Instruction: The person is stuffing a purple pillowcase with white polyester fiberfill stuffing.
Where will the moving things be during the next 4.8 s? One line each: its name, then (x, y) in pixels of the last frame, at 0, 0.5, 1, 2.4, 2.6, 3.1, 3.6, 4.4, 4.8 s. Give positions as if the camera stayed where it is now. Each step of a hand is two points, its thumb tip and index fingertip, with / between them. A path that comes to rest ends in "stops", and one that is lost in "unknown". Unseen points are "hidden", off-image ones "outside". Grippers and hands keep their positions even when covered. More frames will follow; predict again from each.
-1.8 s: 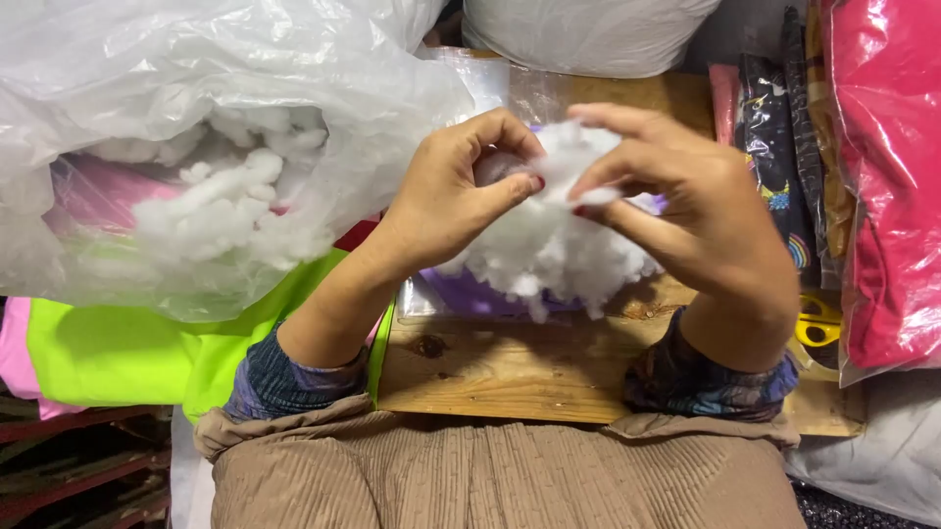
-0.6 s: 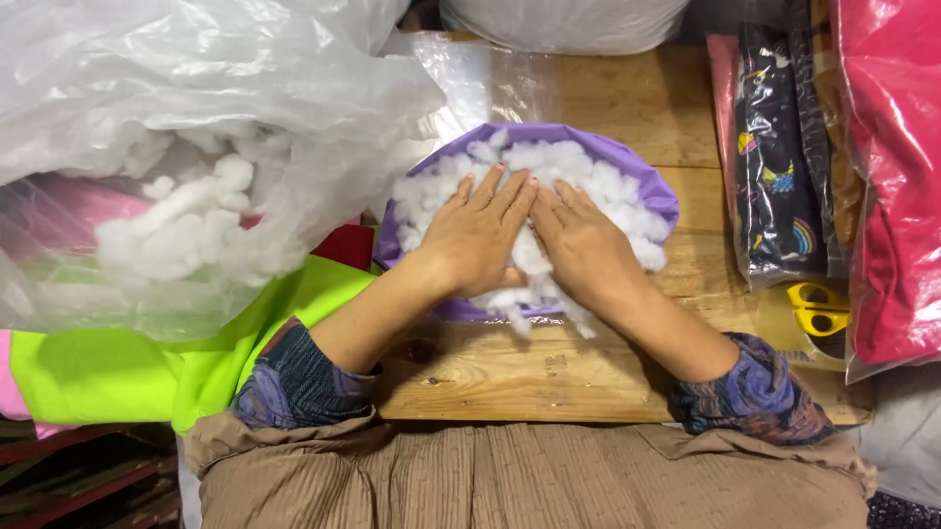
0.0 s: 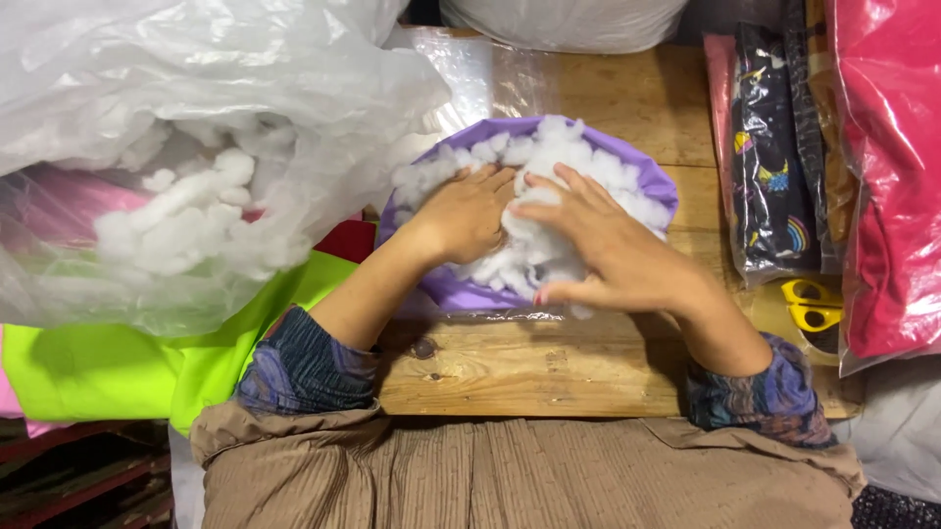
left hand: (505, 233)/(517, 188) (505, 301)/(518, 165) (519, 269)/(532, 160) (563, 214)/(553, 148) (538, 209)/(541, 152) (527, 216)/(537, 162) (534, 217)/(545, 163) (549, 233)/(564, 173) (576, 241)/(567, 178)
right hand: (534, 310)/(517, 219) (563, 253)/(545, 204) (562, 257)/(539, 218) (522, 234)/(521, 188) (527, 249)/(529, 199) (530, 211)/(528, 152) (536, 205)/(545, 136) (525, 219)/(564, 141) (681, 197)/(670, 187)

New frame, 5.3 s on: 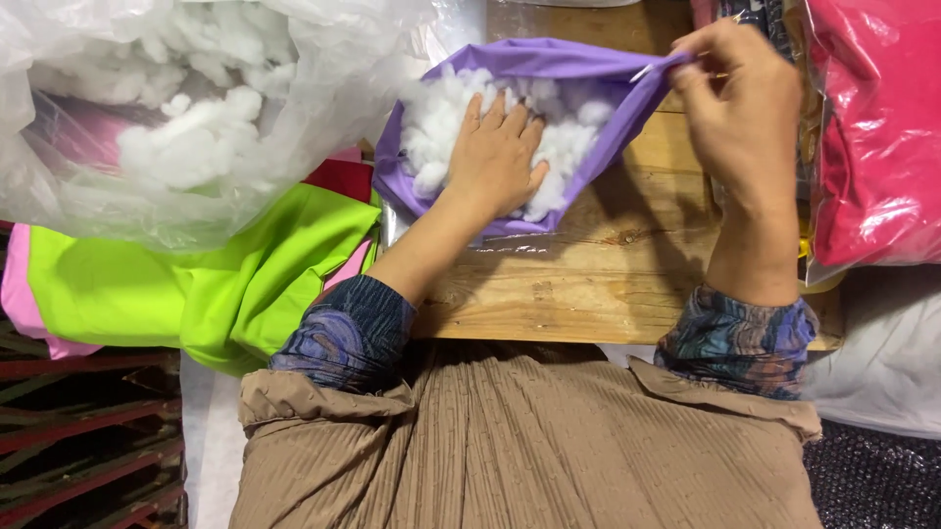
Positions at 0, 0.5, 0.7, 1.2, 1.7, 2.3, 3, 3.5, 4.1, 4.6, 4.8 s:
purple pillowcase: (518, 132) (510, 137) (510, 134) (500, 127) (502, 121) (515, 121) (504, 111) (503, 113) (496, 131) (513, 153) (513, 153)
pile of white fiberfill: (506, 143) (498, 124) (500, 119) (504, 126) (519, 116) (541, 120) (489, 104) (499, 110) (489, 125) (519, 154) (519, 154)
left hand: (552, 161)/(542, 119) (526, 147)/(492, 62) (390, 147)/(378, 104) (348, 142)/(352, 135) (463, 163)/(445, 118) (490, 151)/(485, 118) (418, 148)/(418, 102) (487, 82)/(484, 18) (466, 121)/(463, 64) (505, 147)/(518, 67) (527, 166)/(526, 60)
right hand: (679, 67)/(674, 57) (481, 127)/(477, 53) (421, 159)/(412, 93) (435, 170)/(434, 147) (581, 104)/(565, 52) (644, 72)/(658, 59) (558, 151)/(541, 74) (488, 87)/(493, 20) (494, 93)/(497, 64) (529, 100)/(538, 30) (526, 103)/(521, 17)

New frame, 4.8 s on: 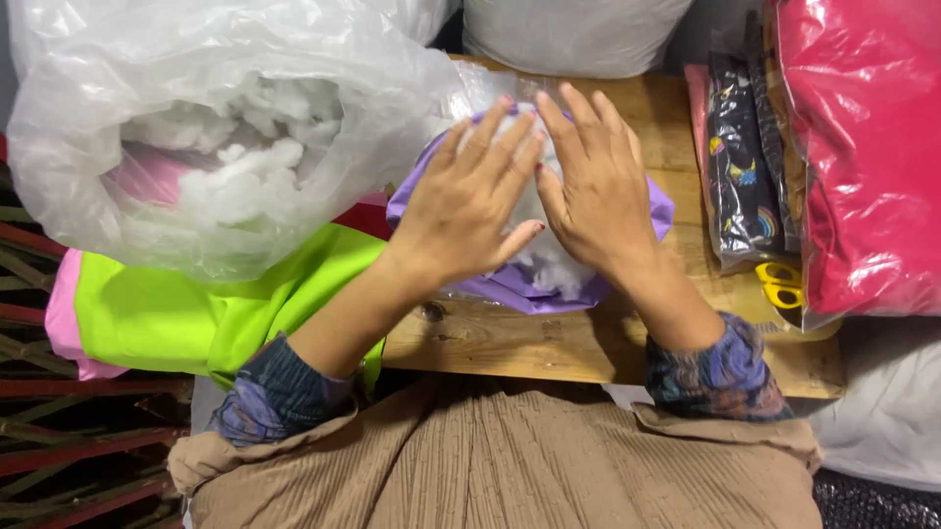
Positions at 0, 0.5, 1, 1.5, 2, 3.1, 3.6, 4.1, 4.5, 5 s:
pile of white fiberfill: (535, 206) (520, 210) (516, 202) (513, 209) (521, 215) stops
clump of white fiberfill: (246, 185) (246, 185) (246, 185) (246, 185) (246, 185) (246, 185) (227, 169) (260, 151) (290, 144) (445, 127)
left hand: (543, 221)/(545, 133) (490, 240)/(497, 198) (517, 251)/(511, 160) (492, 172)/(484, 132) (533, 177)/(513, 121) (254, 177)/(222, 128) (188, 182)/(181, 165) (237, 135)/(229, 121) (264, 163)/(236, 122) (390, 138)/(373, 70)
right hand: (544, 167)/(541, 98) (507, 214)/(511, 179) (541, 226)/(538, 182) (511, 163)/(519, 126) (546, 165)/(548, 114) (262, 173)/(223, 126) (261, 167)/(245, 156) (242, 187)/(210, 117) (285, 140)/(253, 116) (440, 121)/(439, 92)

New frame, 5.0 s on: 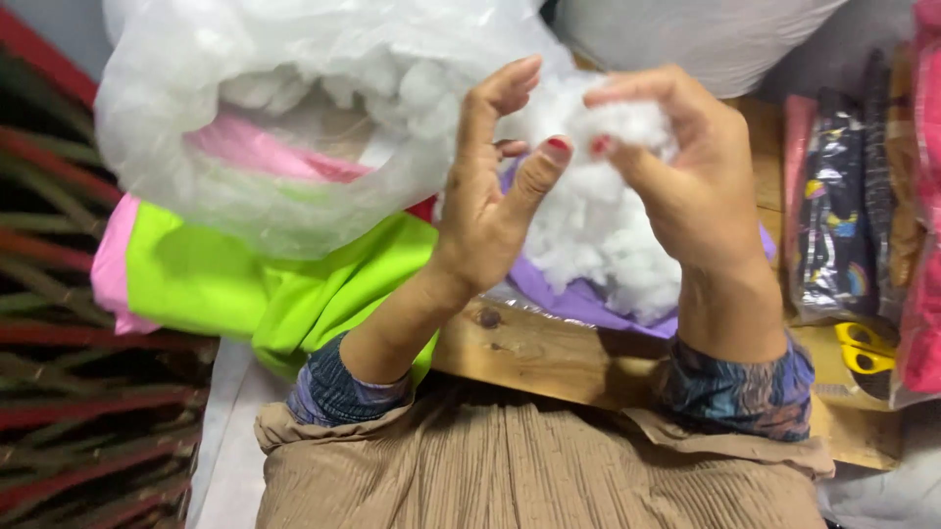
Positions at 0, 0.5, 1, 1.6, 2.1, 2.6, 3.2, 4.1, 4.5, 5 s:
clump of white fiberfill: (595, 140) (730, 147) (643, 122) (596, 106) (649, 124) (632, 141) (636, 144) (559, 101) (631, 164) (626, 174)
left hand: (558, 150)/(532, 67) (663, 104)/(690, 90) (679, 163)/(678, 71) (599, 87)/(597, 65) (604, 130)/(637, 109) (677, 178)/(683, 107) (657, 183)/(697, 133) (598, 133)/(608, 132) (674, 215)/(692, 174) (658, 216)/(651, 213)
right hand: (593, 133)/(599, 100) (774, 136)/(757, 109) (669, 149)/(646, 119) (567, 222)/(584, 161) (728, 147)/(716, 147) (641, 172)/(650, 161) (675, 186)/(689, 153) (884, 149)/(894, 135) (731, 167)/(762, 165) (727, 158)/(732, 154)

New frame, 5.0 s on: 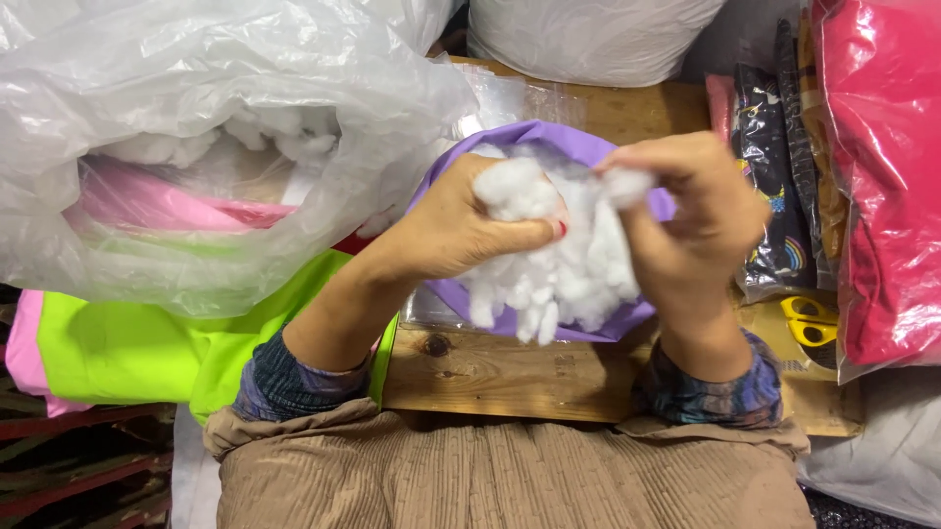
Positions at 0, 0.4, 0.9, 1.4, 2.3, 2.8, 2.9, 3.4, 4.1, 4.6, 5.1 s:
clump of white fiberfill: (520, 194) (486, 155) (507, 171) (486, 150) (511, 175) (480, 139) (481, 139) (484, 143) (447, 107) (447, 112) (477, 136)
left hand: (563, 231)/(555, 230) (532, 189)/(533, 177) (543, 202)/(545, 187) (526, 177)/(519, 165) (547, 205)/(530, 200) (524, 163)/(510, 160) (528, 163)/(521, 155) (518, 182)/(530, 159) (487, 132)/(488, 120) (480, 134)/(487, 120) (518, 170)/(526, 147)
right hand: (614, 167)/(618, 162) (677, 200)/(664, 194) (565, 217)/(564, 211) (647, 167)/(647, 162) (671, 166)/(705, 147) (888, 202)/(928, 172) (775, 193)/(805, 167) (545, 226)/(560, 202) (599, 230)/(602, 172) (578, 191)/(586, 159) (601, 182)/(605, 164)

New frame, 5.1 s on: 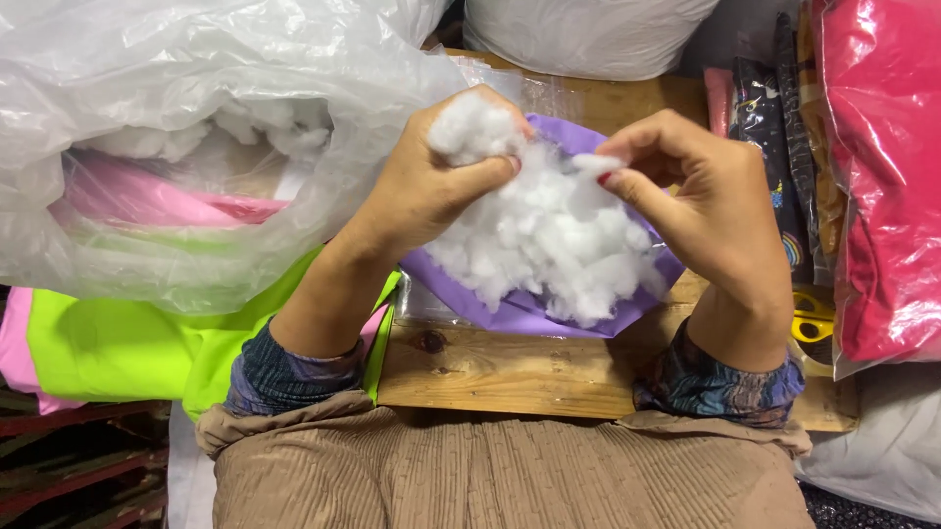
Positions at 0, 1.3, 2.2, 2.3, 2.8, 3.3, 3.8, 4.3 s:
clump of white fiberfill: (475, 131) (504, 161) (499, 156) (516, 163) (505, 148) (528, 167) (480, 115) (489, 127)
left hand: (516, 165)/(525, 141) (523, 202)/(548, 163) (536, 205)/(562, 127) (553, 210)/(570, 138) (542, 175)/(545, 152) (547, 207)/(561, 137) (527, 138)/(524, 114) (531, 148)/(527, 127)
right hand: (601, 178)/(605, 159) (568, 187)/(580, 181) (605, 172)/(616, 136) (574, 186)/(582, 154) (654, 160)/(633, 139) (623, 151)/(635, 160) (648, 156)/(671, 141) (579, 172)/(593, 172)

